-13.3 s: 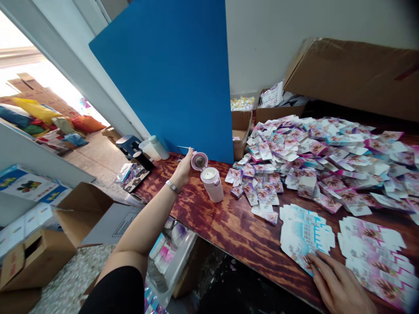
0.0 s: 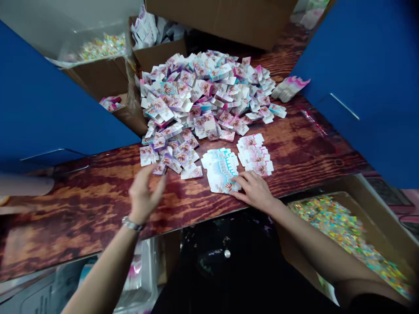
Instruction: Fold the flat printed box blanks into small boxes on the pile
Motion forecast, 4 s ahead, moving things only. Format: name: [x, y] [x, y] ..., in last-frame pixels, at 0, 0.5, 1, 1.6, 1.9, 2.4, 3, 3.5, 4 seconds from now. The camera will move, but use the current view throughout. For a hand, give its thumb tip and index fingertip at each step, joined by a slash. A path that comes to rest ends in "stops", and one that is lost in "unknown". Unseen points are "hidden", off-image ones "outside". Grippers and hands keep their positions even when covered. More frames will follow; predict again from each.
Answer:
blue printed box blank: [224, 183] [227, 183] [226, 183] [226, 184] [226, 181] [227, 174] [227, 179] stops
left hand: [162, 179]/[154, 165] [228, 196]/[230, 180] [224, 195]/[231, 182] [225, 191]/[226, 173] [225, 188]/[224, 175] [227, 187]/[224, 169] [227, 187]/[223, 169] [226, 186]/[224, 167] [226, 185]/[221, 164]
right hand: [232, 190]/[233, 180] [231, 191]/[234, 181] [234, 189]/[231, 179] [232, 181]/[225, 174] [233, 180]/[230, 173] [233, 185]/[224, 179] [230, 177]/[227, 173] [233, 177]/[227, 175] [233, 185]/[225, 174]

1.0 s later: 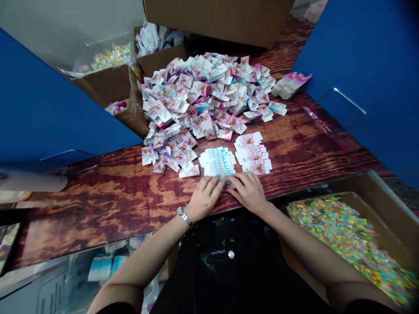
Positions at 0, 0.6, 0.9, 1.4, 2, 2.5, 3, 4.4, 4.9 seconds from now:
blue printed box blank: [223, 181] [220, 181] [220, 179] [220, 172] [219, 177] [216, 175] [214, 176] [189, 149] [189, 149]
left hand: [219, 193]/[226, 179] [220, 188]/[220, 171] [220, 186]/[219, 172] [221, 184]/[218, 167] [221, 185]/[217, 166] [220, 184]/[217, 165] [221, 182]/[214, 162] [222, 185]/[225, 172] [224, 186]/[223, 172]
right hand: [230, 187]/[227, 177] [227, 179]/[220, 172] [227, 178]/[224, 171] [226, 182]/[217, 176] [223, 175]/[220, 171] [225, 174]/[220, 172] [225, 182]/[217, 171] [229, 181]/[228, 174] [230, 173]/[229, 168]

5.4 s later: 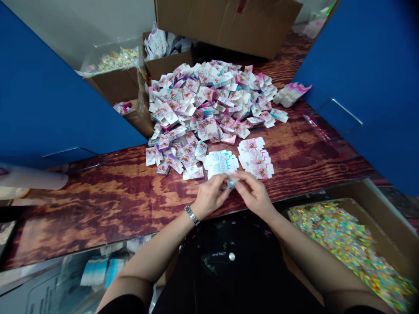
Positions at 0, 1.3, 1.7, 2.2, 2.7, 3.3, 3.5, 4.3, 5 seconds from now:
blue printed box blank: [229, 181] [224, 181] [184, 139] stops
blue printed box blank: hidden hidden [226, 181] [228, 184] [226, 177] [229, 180] [226, 181] [205, 167] [184, 151]
left hand: [228, 189]/[228, 177] [221, 184]/[221, 164] [224, 186]/[222, 169] [230, 193]/[228, 175] [228, 188]/[221, 170] [227, 190]/[227, 177] [226, 190]/[224, 171] [212, 176]/[207, 157] [226, 190]/[227, 174]

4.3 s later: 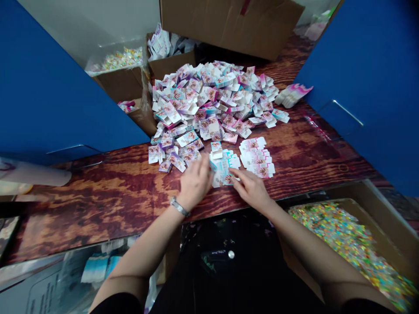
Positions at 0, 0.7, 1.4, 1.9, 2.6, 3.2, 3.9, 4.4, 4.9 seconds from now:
blue printed box blank: [208, 166] [186, 149] stops
blue printed box blank: [223, 178] [229, 181] [231, 181] [230, 178] [229, 176] [225, 178] [196, 163] [177, 153] [177, 153]
left hand: [215, 174]/[209, 155] [228, 188]/[229, 173] [228, 188]/[228, 174] [227, 188]/[226, 172] [227, 187]/[227, 173] [226, 187]/[224, 169] [208, 167]/[199, 145] [226, 187]/[231, 174] [226, 186]/[224, 169]
right hand: [233, 181]/[227, 172] [234, 178]/[234, 176] [234, 172]/[235, 172] [233, 181]/[229, 169] [233, 187]/[226, 179] [230, 179]/[225, 176] [233, 180]/[232, 170] [233, 177]/[234, 176] [234, 186]/[229, 179]

